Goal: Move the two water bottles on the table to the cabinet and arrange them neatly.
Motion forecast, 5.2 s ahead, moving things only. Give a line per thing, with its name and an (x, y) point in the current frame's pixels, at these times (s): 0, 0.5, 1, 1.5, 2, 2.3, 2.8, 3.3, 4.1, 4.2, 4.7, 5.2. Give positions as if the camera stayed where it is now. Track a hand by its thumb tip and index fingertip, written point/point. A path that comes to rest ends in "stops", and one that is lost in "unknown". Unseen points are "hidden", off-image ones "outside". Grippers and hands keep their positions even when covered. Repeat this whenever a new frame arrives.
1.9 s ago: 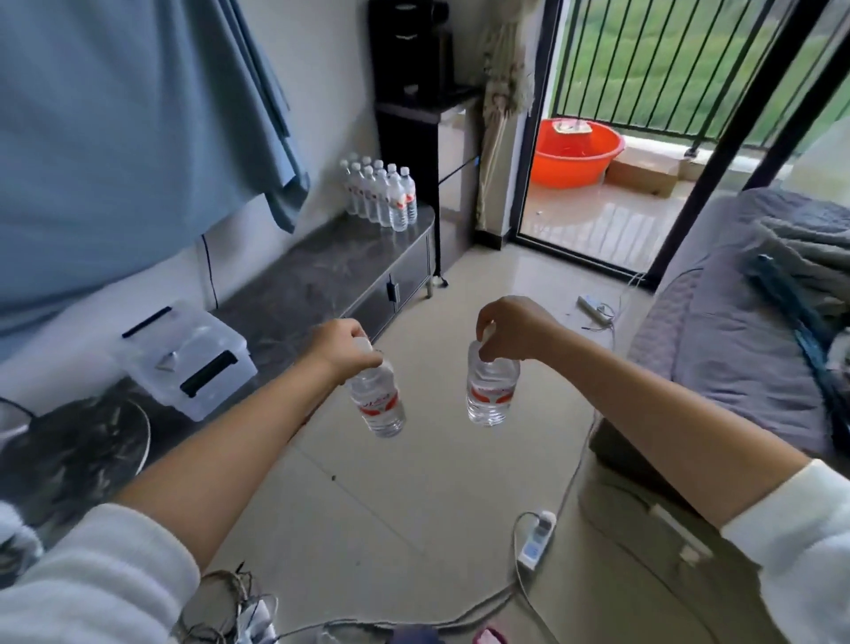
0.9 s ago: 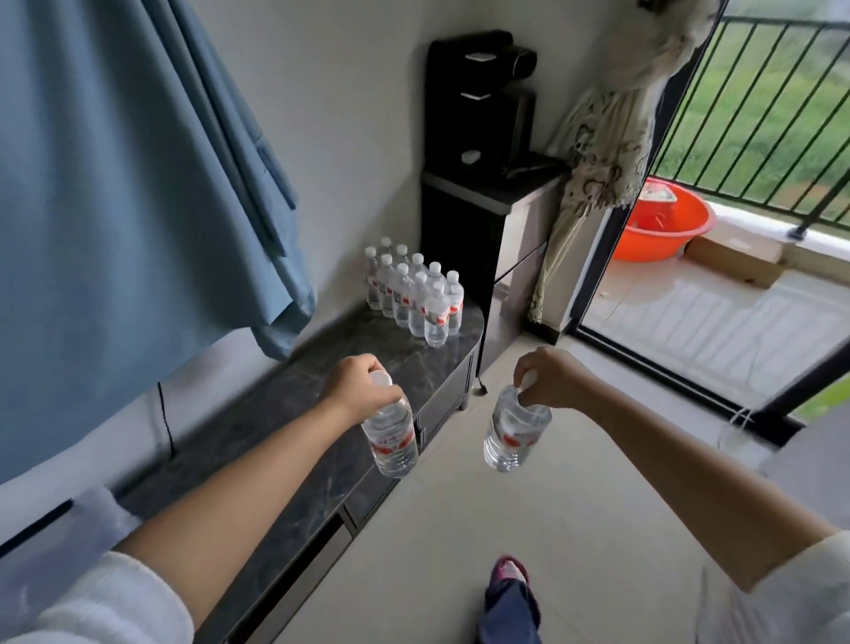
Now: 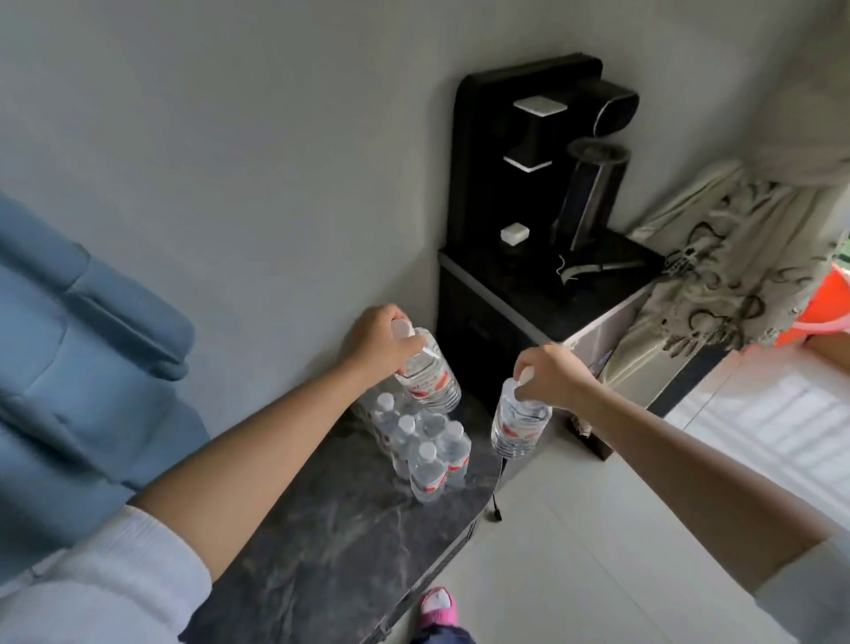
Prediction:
clear water bottle with red label: (428, 374) (429, 318) (426, 349) (428, 362) (425, 359) (418, 360) (418, 360) (418, 360) hidden hidden hidden hidden
clear water bottle with red label: (519, 418) (470, 344) (463, 360) (464, 367) (446, 363) (430, 362) (429, 365) (442, 359) hidden hidden hidden hidden
left hand: (421, 336)/(411, 329) (430, 300)/(420, 295) (427, 338)/(417, 335) (429, 357)/(419, 352) (429, 356)/(414, 347) (396, 358)/(391, 357) (391, 379)/(387, 371) (449, 372)/(446, 371) outside unknown
right hand: (519, 389)/(514, 378) (473, 348)/(471, 343) (463, 370)/(460, 367) (467, 379)/(460, 376) (451, 370)/(440, 370) (432, 368)/(425, 370) (433, 376)/(425, 367) (494, 385)/(494, 366) unknown

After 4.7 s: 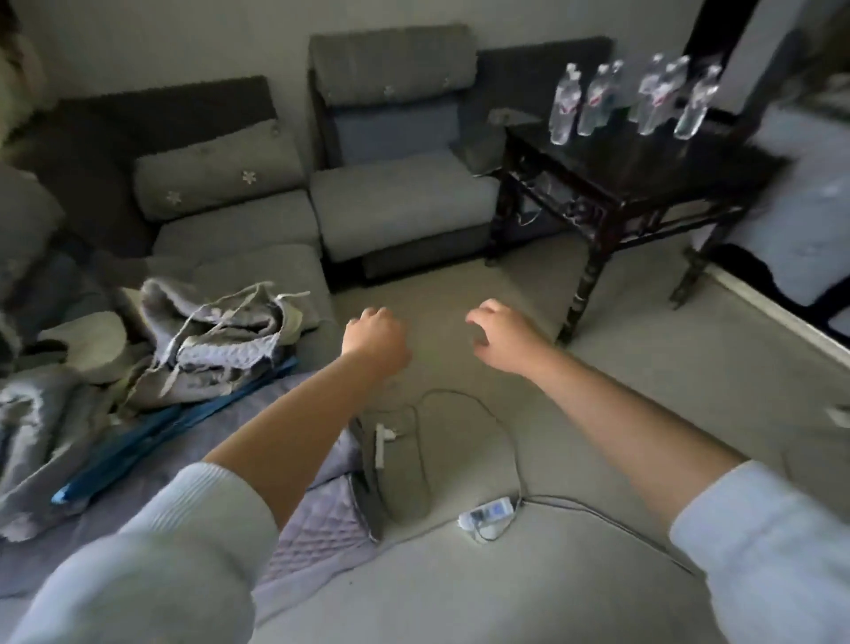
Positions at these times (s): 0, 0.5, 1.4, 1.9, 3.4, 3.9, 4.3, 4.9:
clear water bottle with red label: (657, 101) (657, 101) (657, 101) (657, 101) (669, 108) (710, 109) (829, 125) outside
clear water bottle with red label: (696, 105) (696, 105) (696, 105) (696, 105) (712, 106) (749, 113) outside outside
left hand: (402, 337)/(399, 329) (625, 249)/(618, 243) (707, 139)/(700, 138) (720, 110)/(710, 109) (687, 80)/(681, 74) (740, 81)/(725, 86) outside outside
right hand: (475, 341)/(465, 320) (715, 256)/(712, 241) (795, 153)/(791, 150) (792, 114)/(792, 110) (718, 85)/(718, 85) (762, 91)/(761, 92) outside outside

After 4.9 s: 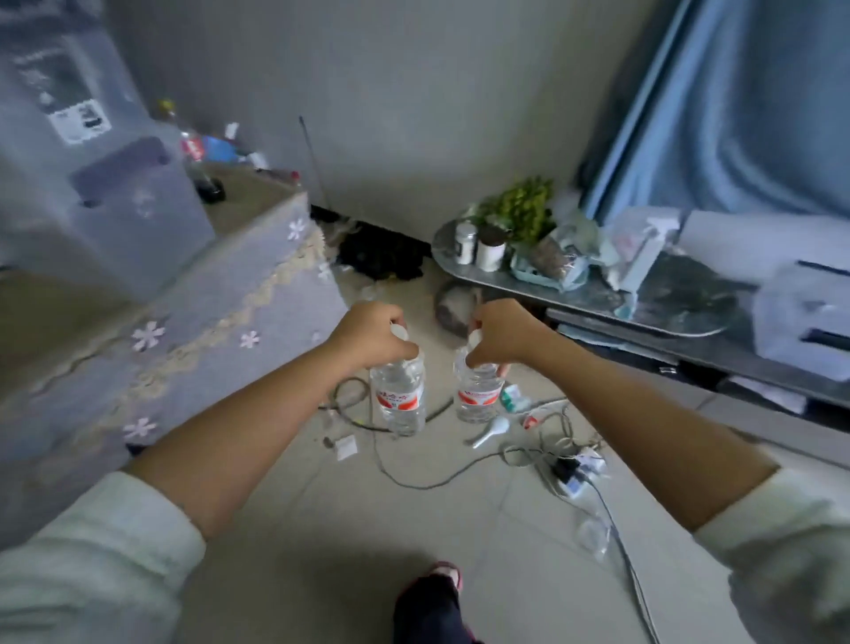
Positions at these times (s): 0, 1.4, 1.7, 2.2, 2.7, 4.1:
clear water bottle with red label: (398, 388) outside outside outside outside outside
clear water bottle with red label: (479, 381) outside outside outside outside outside
left hand: (416, 348)/(408, 339) outside outside outside outside outside
right hand: (463, 362)/(473, 348) outside outside outside outside outside

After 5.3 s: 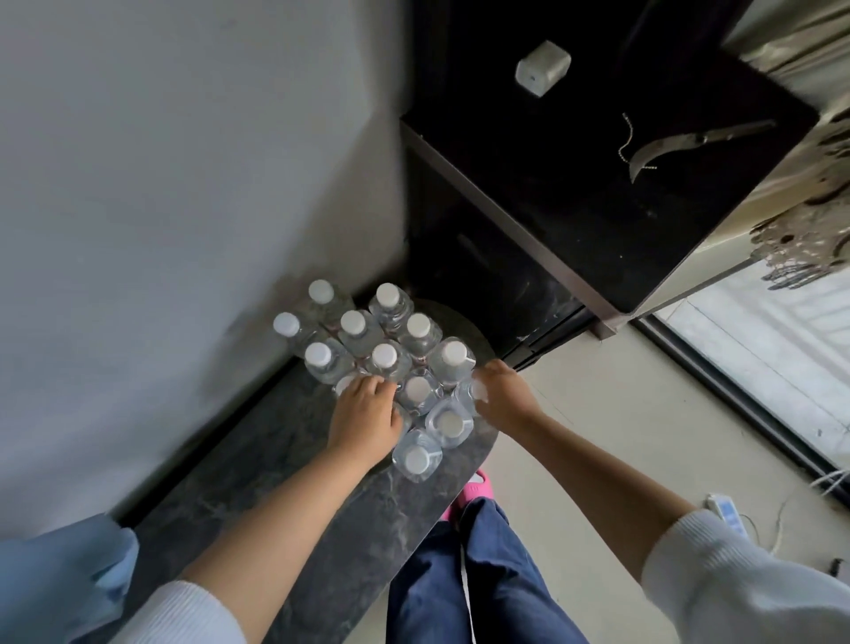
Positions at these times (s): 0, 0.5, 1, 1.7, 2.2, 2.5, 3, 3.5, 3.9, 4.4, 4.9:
left hand: (389, 417)/(389, 399) (534, 399)/(535, 384) outside unknown
right hand: (481, 397)/(470, 372) (601, 435)/(601, 406) outside unknown

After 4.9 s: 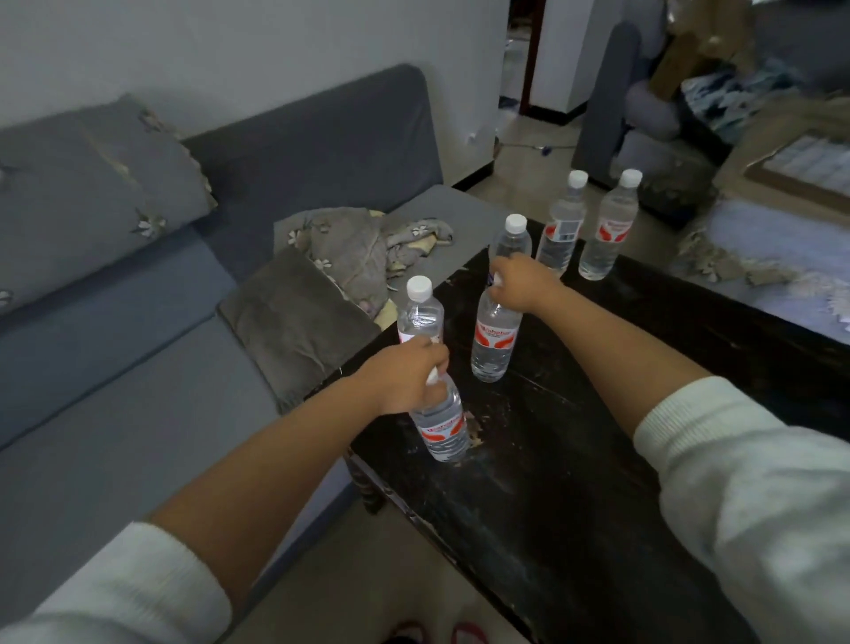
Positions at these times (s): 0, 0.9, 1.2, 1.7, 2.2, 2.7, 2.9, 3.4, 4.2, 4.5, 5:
clear water bottle with red label: (440, 418) (652, 531) outside hidden hidden hidden hidden hidden hidden hidden hidden
clear water bottle with red label: (495, 332) outside outside hidden hidden hidden hidden hidden hidden hidden hidden
left hand: (445, 384)/(439, 370) (727, 551)/(732, 542) outside unknown
right hand: (487, 287)/(494, 271) outside unknown

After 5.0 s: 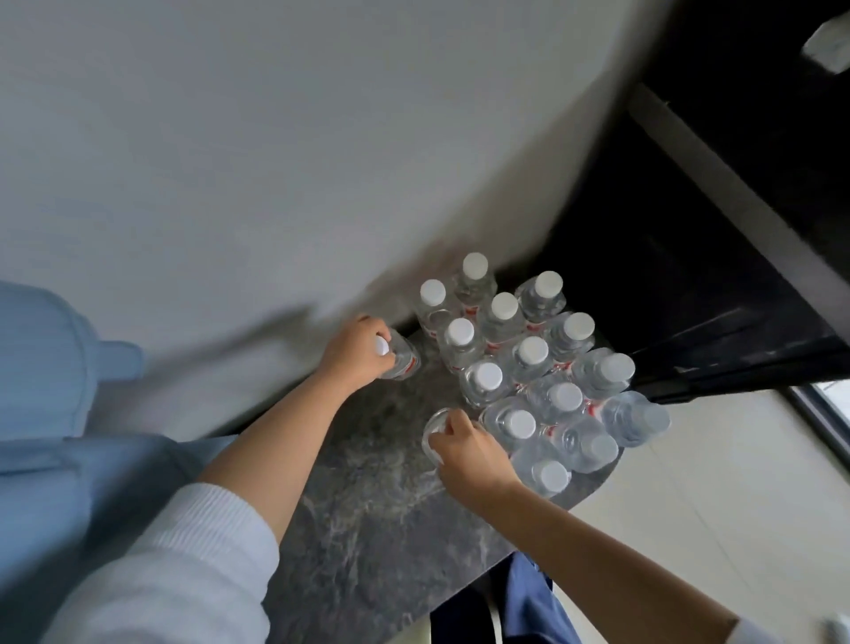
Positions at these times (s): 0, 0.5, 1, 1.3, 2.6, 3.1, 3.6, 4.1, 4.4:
clear water bottle with red label: (397, 356) (407, 337) (400, 332) (400, 332) hidden hidden hidden hidden hidden
clear water bottle with red label: (438, 437) (432, 425) (414, 386) (401, 373) hidden hidden hidden hidden hidden
left hand: (387, 356)/(384, 343) (400, 329)/(399, 315) (377, 351)/(374, 318) (363, 386)/(364, 368) outside unknown
right hand: (455, 453)/(445, 444) (446, 441)/(442, 434) (418, 388)/(419, 385) (399, 360)/(406, 356) outside unknown

